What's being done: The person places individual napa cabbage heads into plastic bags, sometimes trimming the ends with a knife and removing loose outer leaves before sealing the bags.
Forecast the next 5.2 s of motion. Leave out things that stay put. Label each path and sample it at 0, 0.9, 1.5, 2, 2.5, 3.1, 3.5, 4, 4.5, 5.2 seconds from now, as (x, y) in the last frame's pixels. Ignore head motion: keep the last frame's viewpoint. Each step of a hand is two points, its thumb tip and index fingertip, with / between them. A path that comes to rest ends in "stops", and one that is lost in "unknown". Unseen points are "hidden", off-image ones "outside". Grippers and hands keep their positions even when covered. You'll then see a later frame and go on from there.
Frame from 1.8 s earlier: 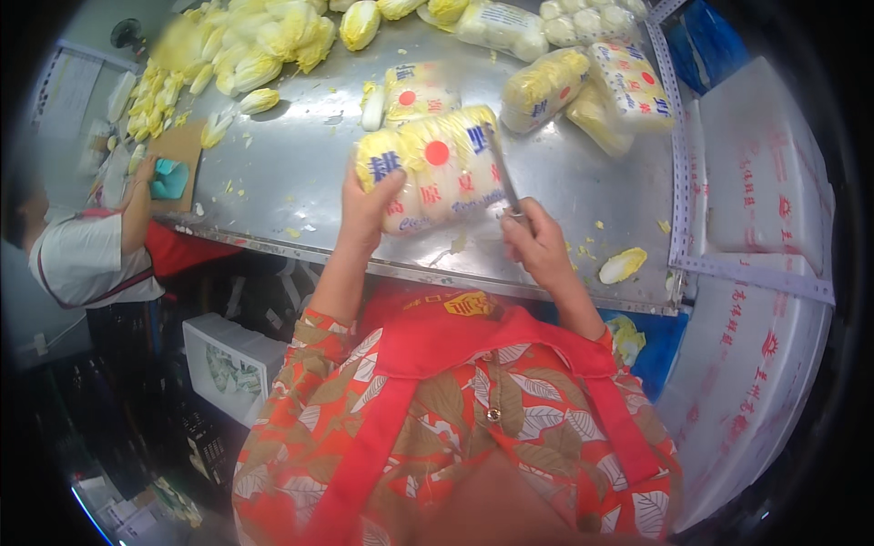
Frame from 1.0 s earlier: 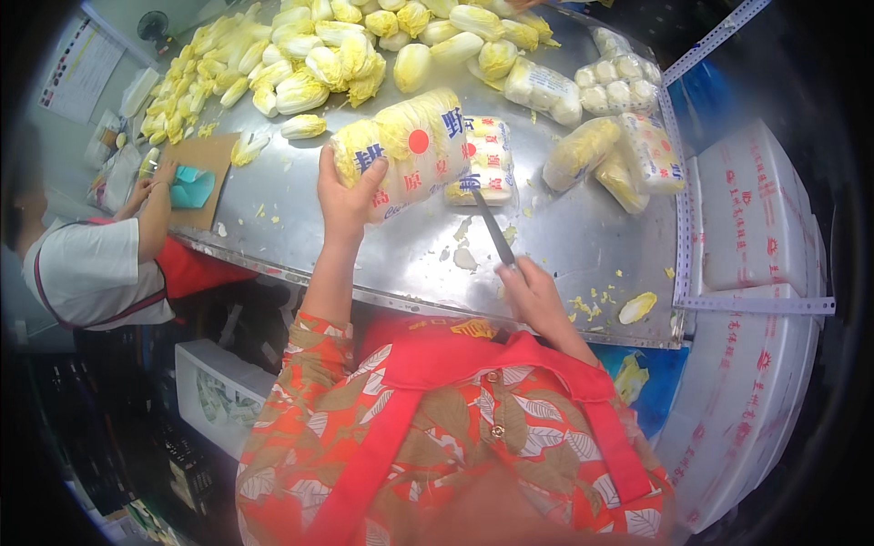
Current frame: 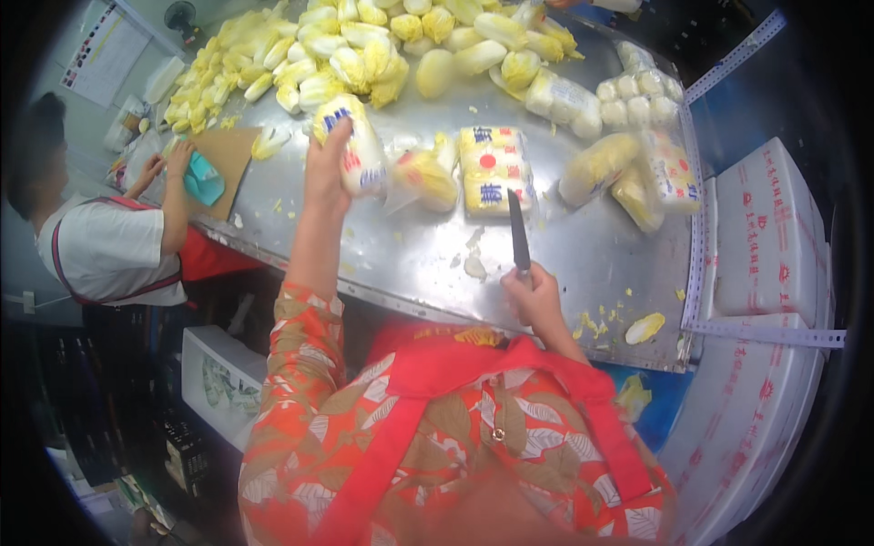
kitchen knife: (519, 239) (495, 164) (483, 180) (499, 178) (475, 221) (508, 217) (539, 213) (569, 113) hidden hidden
printed plastic cabbage bag: (369, 153) (454, 208) (454, 218) (461, 219) (473, 180) (520, 190) (543, 142) (508, 140) (647, 236) (485, 466)
napa cabbage head: (350, 142) (441, 199) (437, 204) (439, 193) (414, 154) (451, 170) (465, 181) (452, 248) (540, 270) (540, 270)
left hand: (338, 116)/(346, 104) (432, 190)/(443, 179) (457, 209)/(434, 167) (455, 191)/(431, 152) (446, 154)/(394, 123) (476, 169)/(430, 113) (481, 177)/(467, 141) (463, 218)/(477, 204) (506, 215)/(515, 179) (532, 254)/(539, 245)
right hand: (508, 270)/(512, 277) (466, 201)/(474, 206) (474, 219)/(475, 218) (484, 220)/(489, 217) (483, 254)/(481, 246) (494, 217)/(496, 210) (544, 160)/(532, 166) (528, 128)/(522, 150) (672, 244)/(668, 244) (484, 488)/(481, 492)

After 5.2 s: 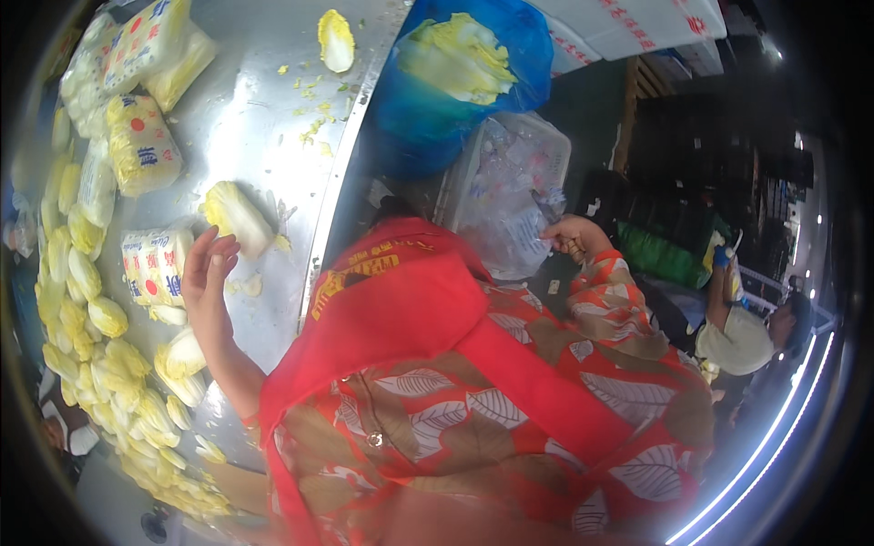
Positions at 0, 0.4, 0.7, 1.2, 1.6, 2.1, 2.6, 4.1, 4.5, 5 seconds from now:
kitchen knife: hidden hidden hidden (326, 130) (258, 191) (143, 235) (165, 226) (210, 271) (130, 156) (142, 151)
printed plastic cabbage bag: (516, 235) (519, 228) (508, 196) hidden hidden hidden hidden hidden hidden hidden
printed plastic cabbage bag: (157, 268) (157, 268) (157, 268) (157, 268) (157, 268) (147, 280) (138, 271) (78, 318) (122, 303) (136, 313)
left hand: (216, 253)/(213, 231) (208, 249)/(196, 228) (182, 317)/(166, 306) (187, 320)/(170, 317) (167, 291)/(179, 298) (188, 289)/(199, 278) (141, 289)/(145, 286) (78, 346)/(82, 352) (108, 313)/(111, 306) (124, 338)/(119, 308)
right hand: (545, 235)/(550, 236) (554, 221)/(559, 225) (570, 171)/(571, 170) (324, 135)/(314, 113) (293, 229)/(281, 230) (175, 251)/(159, 239) (184, 240)/(195, 227) (220, 265)/(225, 250) (151, 200)/(153, 191) (172, 195)/(171, 193)

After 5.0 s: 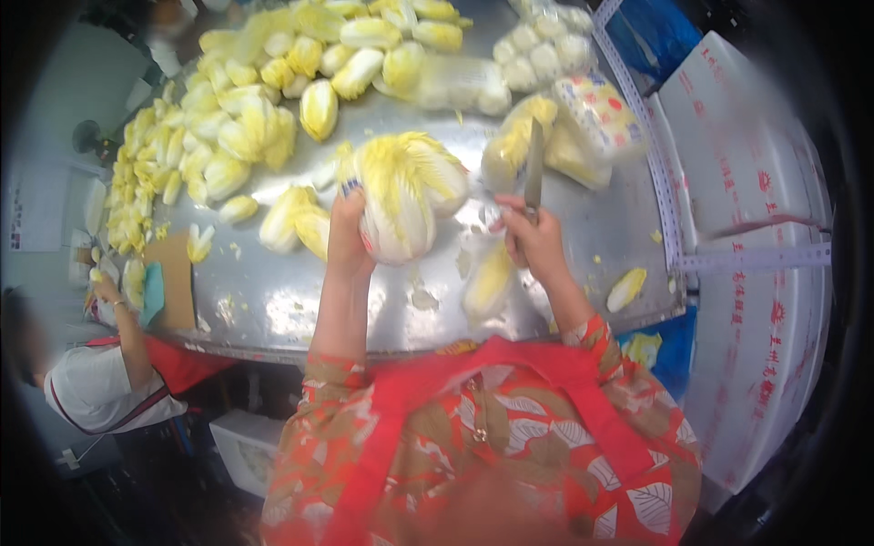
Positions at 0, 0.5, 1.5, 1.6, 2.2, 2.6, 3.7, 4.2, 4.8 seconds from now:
kitchen knife: (534, 171) (543, 162) (580, 117) (574, 108) (718, 113) (668, 186) (608, 228) (653, 422) hidden
printed plastic cabbage bag: (393, 198) (402, 194) (498, 176) (501, 182) (592, 139) (581, 245) (552, 307) (599, 447) (537, 459)
napa cabbage head: (392, 201) (359, 180) (343, 237) (362, 210) (364, 259) stops
left hand: (355, 177)/(376, 161) (312, 171)/(348, 144) (303, 224)/(354, 188) (312, 203)/(360, 168) (427, 242)/(416, 214) (425, 213)/(418, 207) (552, 256)/(564, 231) (626, 417)/(635, 404) (532, 244)/(536, 232)
right hand: (507, 217)/(499, 206) (509, 190)/(496, 170) (519, 143)/(531, 142) (526, 146)/(541, 148) (660, 121)/(658, 100) (629, 232)/(625, 206) (568, 277)/(569, 258) (610, 431)/(619, 409) (563, 472)/(554, 475)

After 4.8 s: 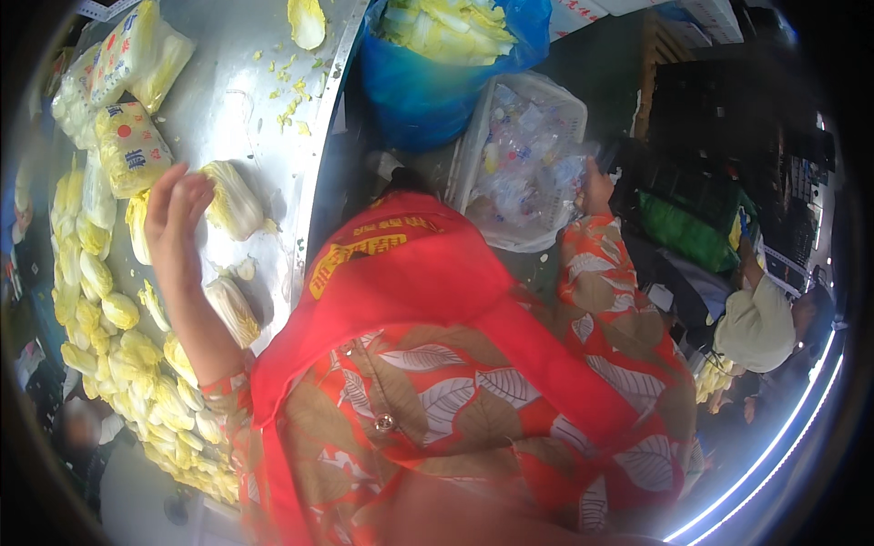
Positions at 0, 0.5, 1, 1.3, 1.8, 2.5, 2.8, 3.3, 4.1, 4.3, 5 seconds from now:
kitchen knife: hidden hidden hidden outside (240, 45) (96, 144) (184, 103) (215, 95) (194, 49) (168, 48) (65, 183)
printed plastic cabbage bag: (553, 177) (573, 178) hidden hidden hidden hidden hidden hidden hidden hidden hidden
printed plastic cabbage bag: (131, 147) (131, 147) (131, 147) (131, 147) (116, 152) (78, 212) (79, 202) (76, 196) (92, 215) (90, 225) (120, 215)
napa cabbage head: hidden hidden hidden hidden hidden hidden hidden hidden (96, 216) (100, 241) (137, 213)
left hand: (182, 184)/(185, 163) (180, 309)/(173, 297) (248, 311)/(206, 304) (181, 264)/(134, 273) (135, 163)/(117, 185) (66, 242)/(64, 244) (68, 225)/(66, 228) (52, 213)/(59, 201) (71, 227)/(75, 212) (69, 263)/(74, 242) (103, 253)/(112, 212)
right hand: (587, 156)/(587, 165) (605, 166)/(602, 171) (616, 89)/(622, 78) outside (259, 67)/(252, 64) (128, 154)/(143, 144) (208, 117)/(224, 115) (245, 117)/(259, 117) (204, 87)/(194, 86) (166, 95)/(158, 86) (82, 225)/(97, 203)

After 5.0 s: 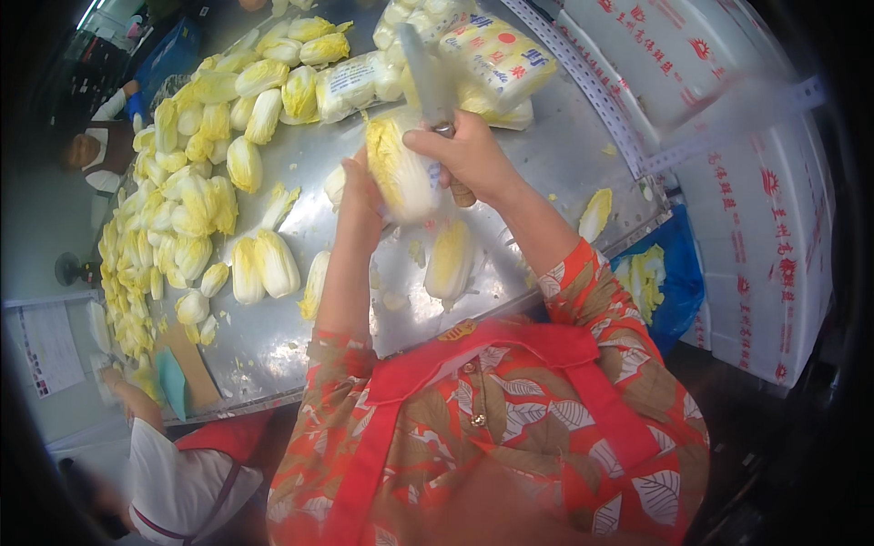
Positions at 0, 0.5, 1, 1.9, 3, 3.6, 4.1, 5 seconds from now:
kitchen knife: (430, 93) (500, 102) (648, 92) hidden (615, 105) (565, 45) (579, 43) (539, 195)
printed plastic cabbage bag: (417, 167) (430, 157) (519, 155) (583, 412) hidden hidden hidden hidden
printed plastic cabbage bag: (497, 57) (497, 57) (497, 57) (497, 57) (494, 57) (504, 56) (500, 77) (459, 65)
napa cabbage head: (400, 167) (348, 167) (334, 205) (311, 226) stops
left hand: (360, 152)/(386, 137) (292, 179)/(354, 131) (289, 206)/(334, 166) (322, 182)/(307, 138) (482, 63)/(459, 45) (471, 33)/(451, 30) (472, 67)/(460, 57) (404, 75)/(387, 58)
right hand: (408, 136)/(423, 140) (470, 125)/(472, 127) (608, 132)/(583, 119) (602, 429)/(607, 435) (587, 116)/(590, 109) (543, 59)/(546, 53) (559, 69)/(562, 53) (545, 233)/(550, 233)

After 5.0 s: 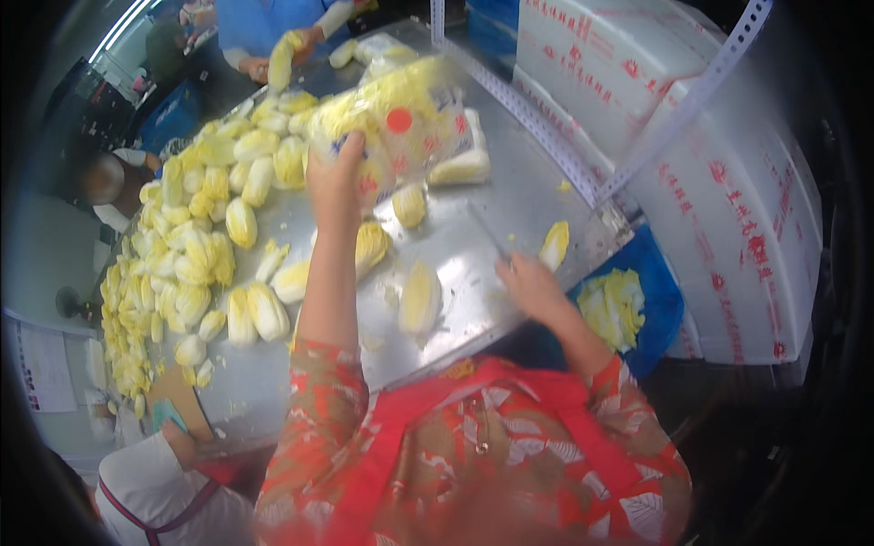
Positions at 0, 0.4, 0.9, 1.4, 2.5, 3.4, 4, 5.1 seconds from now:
kitchen knife: (490, 235) (448, 233) (542, 209) (532, 200) (457, 136) (494, 213) (487, 218) (497, 210)
printed plastic cabbage bag: (393, 130) (400, 128) (411, 184) (355, 169) (409, 214) (454, 285) (430, 315) (453, 321)
napa cabbage head: hidden hidden hidden (342, 181) (380, 247) (383, 223) (413, 229) (406, 208)
left hand: (355, 143)/(345, 131) (357, 131)/(352, 122) (390, 176)/(399, 171) (313, 175)/(328, 160) (345, 236)/(375, 211) (348, 196)/(368, 179) (385, 201)/(409, 190) (380, 197)/(403, 184)
right hand: (499, 268)/(506, 268) (456, 254)/(464, 252) (531, 238)/(524, 227) (512, 235)/(504, 216) (431, 165)/(437, 165) (501, 245)/(510, 195) (455, 263)/(464, 269) (465, 263)/(466, 260)

